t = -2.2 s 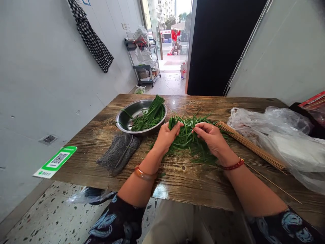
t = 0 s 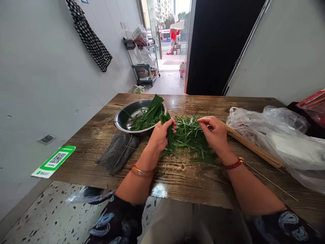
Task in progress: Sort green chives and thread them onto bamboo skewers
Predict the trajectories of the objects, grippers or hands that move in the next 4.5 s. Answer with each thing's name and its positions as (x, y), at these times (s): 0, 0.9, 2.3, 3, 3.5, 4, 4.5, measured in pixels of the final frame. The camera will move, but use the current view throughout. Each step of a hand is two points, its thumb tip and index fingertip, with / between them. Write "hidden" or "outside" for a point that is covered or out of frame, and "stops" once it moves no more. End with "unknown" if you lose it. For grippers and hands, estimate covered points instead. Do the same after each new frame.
bunch of green chives: (167, 126) (168, 124) (173, 127) (171, 126) (170, 124) (177, 127) (174, 125)
single green chive: (200, 123) (219, 121) hidden hidden hidden hidden hidden
single green chive: hidden hidden hidden hidden (210, 119) (194, 126) hidden
left hand: (175, 121)/(175, 123) (176, 121)/(175, 122) (183, 124)/(182, 129) (182, 123)/(181, 126) (183, 124)/(180, 127) (188, 128)/(189, 131) (184, 124)/(183, 129)
right hand: (200, 124)/(196, 123) (205, 119)/(201, 118) (208, 128)/(207, 127) (208, 127)/(199, 121) (209, 121)/(208, 121) (193, 129)/(194, 129) (201, 124)/(198, 120)

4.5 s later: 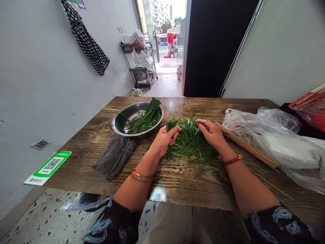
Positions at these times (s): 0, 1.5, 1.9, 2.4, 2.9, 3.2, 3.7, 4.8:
bunch of green chives: (171, 127) (165, 127) (163, 125) (166, 125) stops
left hand: (181, 126)/(181, 131) (175, 123)/(174, 127) (174, 121)/(173, 124) (178, 124)/(176, 128) stops
right hand: (199, 126)/(195, 122) (181, 150)/(182, 153) (206, 123)/(204, 126) (202, 130)/(200, 131) (204, 126)/(203, 126) (207, 120)/(207, 121) (197, 129)/(198, 135) (196, 131)/(194, 132)

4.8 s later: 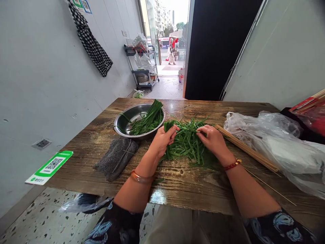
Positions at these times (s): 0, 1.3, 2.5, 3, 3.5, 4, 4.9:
right hand: (198, 134)/(196, 134) (213, 121)/(210, 120) (203, 127)/(200, 126) (201, 130)/(195, 127) (208, 136)/(207, 130) (214, 121)/(212, 120) (208, 135)/(205, 131)

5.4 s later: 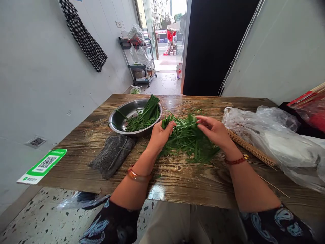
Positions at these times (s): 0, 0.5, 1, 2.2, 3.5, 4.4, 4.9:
right hand: (200, 125)/(197, 117) (204, 127)/(200, 122) (208, 122)/(205, 120) (191, 138)/(184, 141) (203, 130)/(203, 127) (197, 123)/(194, 126) (195, 127)/(192, 127)

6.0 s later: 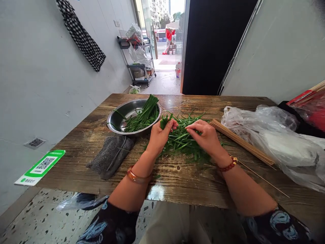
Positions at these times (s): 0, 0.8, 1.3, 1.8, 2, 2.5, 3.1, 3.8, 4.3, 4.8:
bunch of green chives: (166, 123) (153, 117) (165, 124) (169, 126) (170, 126) (163, 124) (160, 125) (164, 124) (172, 129) (162, 122)
single green chive: hidden hidden (198, 130) (197, 121) (195, 121) (188, 125) hidden hidden hidden hidden
left hand: (174, 121)/(177, 124) (159, 116)/(158, 117) (172, 121)/(173, 124) (179, 126)/(176, 129) (181, 126)/(178, 130) (174, 122)/(175, 124) (168, 118)/(168, 121) (175, 122)/(175, 125) (186, 132)/(183, 131) (172, 120)/(172, 124)
right hand: (189, 129)/(186, 130) (207, 122)/(205, 124) (198, 128)/(198, 130) (194, 124)/(196, 124) (191, 124)/(194, 124) (186, 129)/(184, 128) (195, 135)/(191, 134) (201, 122)/(200, 122) (182, 137)/(180, 139) (204, 124)/(200, 117)

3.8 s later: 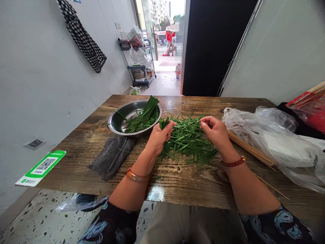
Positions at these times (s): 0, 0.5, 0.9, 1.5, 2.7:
bunch of green chives: (165, 125) (173, 130) (163, 123) (162, 124) (158, 122)
left hand: (176, 123)/(176, 126) (186, 133)/(184, 132) (172, 121)/(172, 125) (170, 122)/(170, 126) (166, 120)/(167, 125)
right hand: (201, 123)/(200, 123) (182, 138)/(181, 139) (204, 125)/(200, 118) (199, 126)/(196, 123) (193, 122)/(190, 121)

